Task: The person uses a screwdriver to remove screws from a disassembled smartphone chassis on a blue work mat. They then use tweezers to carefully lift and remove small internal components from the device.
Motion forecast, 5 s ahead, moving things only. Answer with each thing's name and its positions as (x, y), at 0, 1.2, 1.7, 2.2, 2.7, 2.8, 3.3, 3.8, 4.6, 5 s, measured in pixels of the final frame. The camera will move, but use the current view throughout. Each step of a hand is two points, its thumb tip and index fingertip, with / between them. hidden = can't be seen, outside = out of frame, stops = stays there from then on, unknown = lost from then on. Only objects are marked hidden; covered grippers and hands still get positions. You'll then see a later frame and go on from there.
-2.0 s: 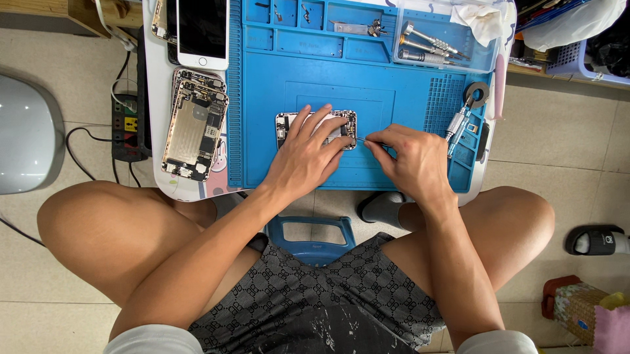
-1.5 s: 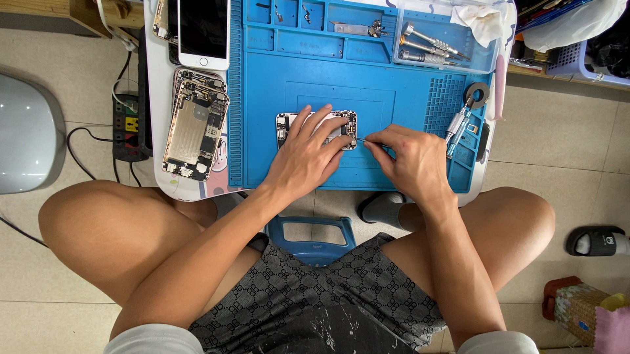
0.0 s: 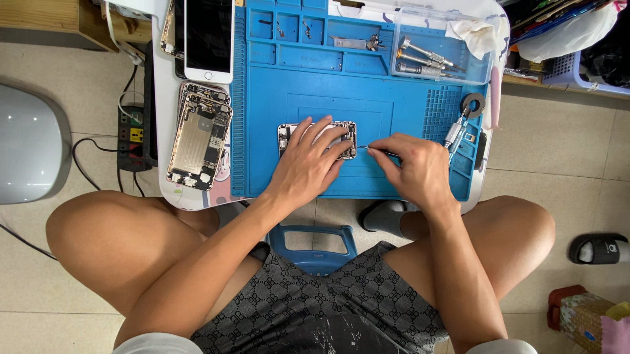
open smartphone chassis: (317, 141) (334, 165) (342, 176) (341, 180) (340, 178) (340, 178) (342, 176) (342, 175) (338, 173) (337, 170)
curved black tweezers: (384, 151) (374, 147) (373, 153) (370, 163) (397, 142) (391, 133) (380, 138) (381, 140) (379, 144) (376, 145)
left hand: (341, 160)/(348, 147) (348, 149)/(350, 132) (355, 149)/(361, 131) (355, 147)/(363, 135) (352, 149)/(358, 140) (350, 148)/(357, 139) (352, 144)/(359, 136) (352, 146)/(359, 135) (349, 150)/(352, 137) (345, 148)/(349, 135)
right hand: (372, 147)/(370, 149) (356, 145)/(356, 136) (369, 143)/(362, 140) (366, 145)/(364, 146) (383, 133)/(381, 131) (383, 127)/(381, 126) (364, 135)/(363, 142) (365, 137)/(363, 147) (363, 139)/(358, 140) (360, 139)/(354, 138)

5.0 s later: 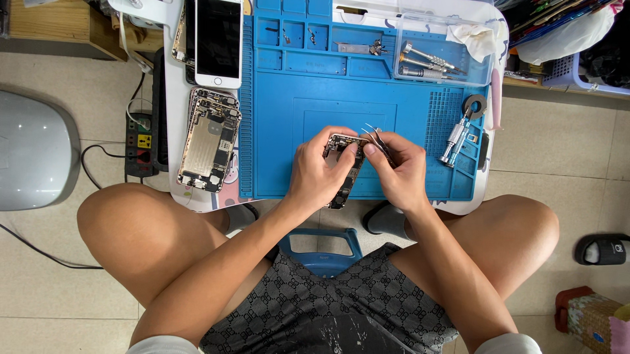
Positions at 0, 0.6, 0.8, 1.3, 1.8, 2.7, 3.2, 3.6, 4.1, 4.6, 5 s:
open smartphone chassis: (344, 171) (341, 175) (343, 172) (340, 158) stops
curved black tweezers: (381, 147) (383, 148) (389, 146) (378, 153) (378, 154) (379, 155) (382, 163) (378, 160) (378, 158) (383, 160) (390, 163)
left hand: (351, 149)/(355, 137) (358, 154)/(359, 140) (359, 150)/(359, 135) (355, 149)/(347, 136) (356, 152)/(350, 140) (359, 154)/(352, 140) (359, 161)/(360, 147) stops
right hand: (366, 141)/(359, 139) (368, 146)/(363, 145) (375, 148)/(374, 126) (380, 151)/(373, 151) (383, 151)/(376, 152) (382, 155)/(376, 155) stops

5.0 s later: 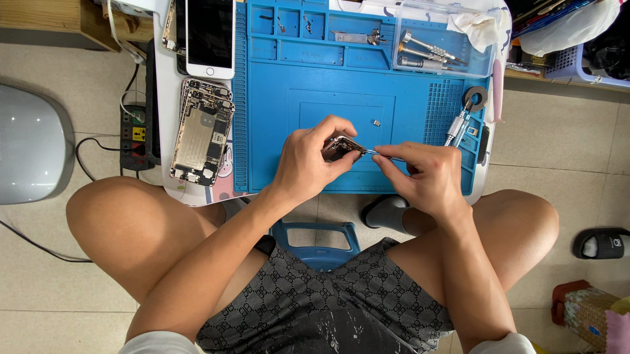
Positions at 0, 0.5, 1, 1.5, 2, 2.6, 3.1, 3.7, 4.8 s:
open smartphone chassis: (340, 153) (336, 163) (333, 167) (331, 170) (332, 168) (337, 167) (337, 168) (341, 160) (337, 159)
curved black tweezers: (388, 156) (385, 158) (396, 155) (375, 154) (368, 160) (370, 170) (370, 166) (391, 131) (352, 165)
left hand: (354, 153)/(353, 136) (354, 158)/(353, 135) (353, 155)/(349, 132) (348, 149)/(347, 131) (353, 143)/(352, 128) (354, 150)/(360, 130) (351, 152)/(360, 130) (348, 133)/(339, 120) (352, 165)/(350, 167)
right hand: (381, 152)/(375, 152) (380, 155)/(372, 155) (383, 149)/(377, 147) (362, 148)/(358, 141) (363, 145)/(359, 139) (372, 145)/(365, 142) (367, 143)/(363, 144) (382, 129)/(378, 122) (353, 164)/(350, 165)

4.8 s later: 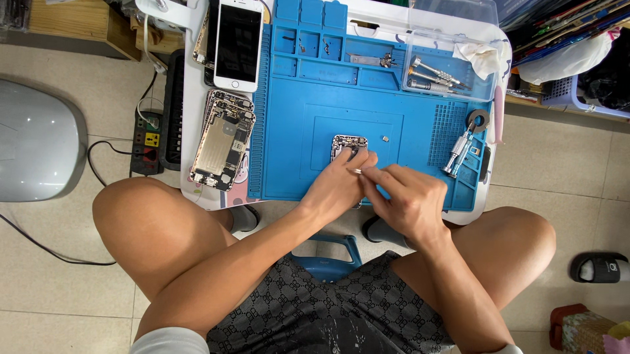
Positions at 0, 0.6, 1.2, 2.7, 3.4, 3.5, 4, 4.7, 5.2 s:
curved black tweezers: (367, 176) (402, 148) (388, 158) (392, 140) (422, 126) (423, 127) (424, 76) (394, 52) (454, 91)
left hand: (364, 177)/(361, 179) (356, 169)/(356, 138) (356, 167)/(355, 141) (354, 164)/(354, 140) (358, 172)/(357, 144) (360, 172)/(357, 143) (360, 174)/(353, 142) (360, 172)/(352, 141) (369, 151)/(368, 129)
right hand: (368, 175)/(365, 176) (393, 147)/(395, 142) (377, 153)/(378, 155) (377, 139)/(379, 135) (412, 118)/(415, 121) (412, 120)/(414, 122) (417, 76)/(415, 74) (398, 60)/(395, 52) (424, 88)/(419, 89)

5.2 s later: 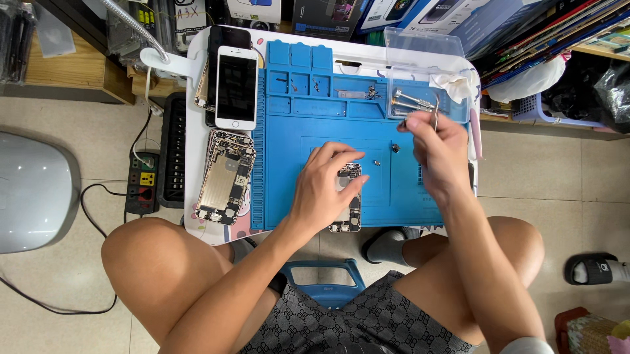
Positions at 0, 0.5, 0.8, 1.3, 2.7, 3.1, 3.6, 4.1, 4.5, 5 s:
curved black tweezers: (434, 119) (402, 174) (411, 166) (402, 179) (424, 169) (394, 89) (421, 112) (410, 148) (415, 142) (399, 88)
small camera module with flex connector: (402, 126) (374, 179) (373, 176) (373, 180) (349, 210) (346, 148) (354, 154) stops
left hand: (364, 178)/(361, 158) (373, 183)/(376, 182) (370, 180)/(374, 179) (371, 181)/(374, 180) (354, 207)/(357, 218) (340, 153)/(346, 153) (348, 158)/(350, 156) (350, 161)/(352, 159) (349, 159)/(351, 157) (344, 160)/(350, 160)
right hand: (408, 119)/(403, 119) (380, 179)/(377, 176) (392, 167)/(385, 168) (376, 182)/(378, 177) (402, 160)/(404, 159) (387, 96)/(384, 97) (409, 117)/(409, 117) (403, 154)/(402, 146) (398, 149)/(398, 145) (390, 90)/(382, 91)

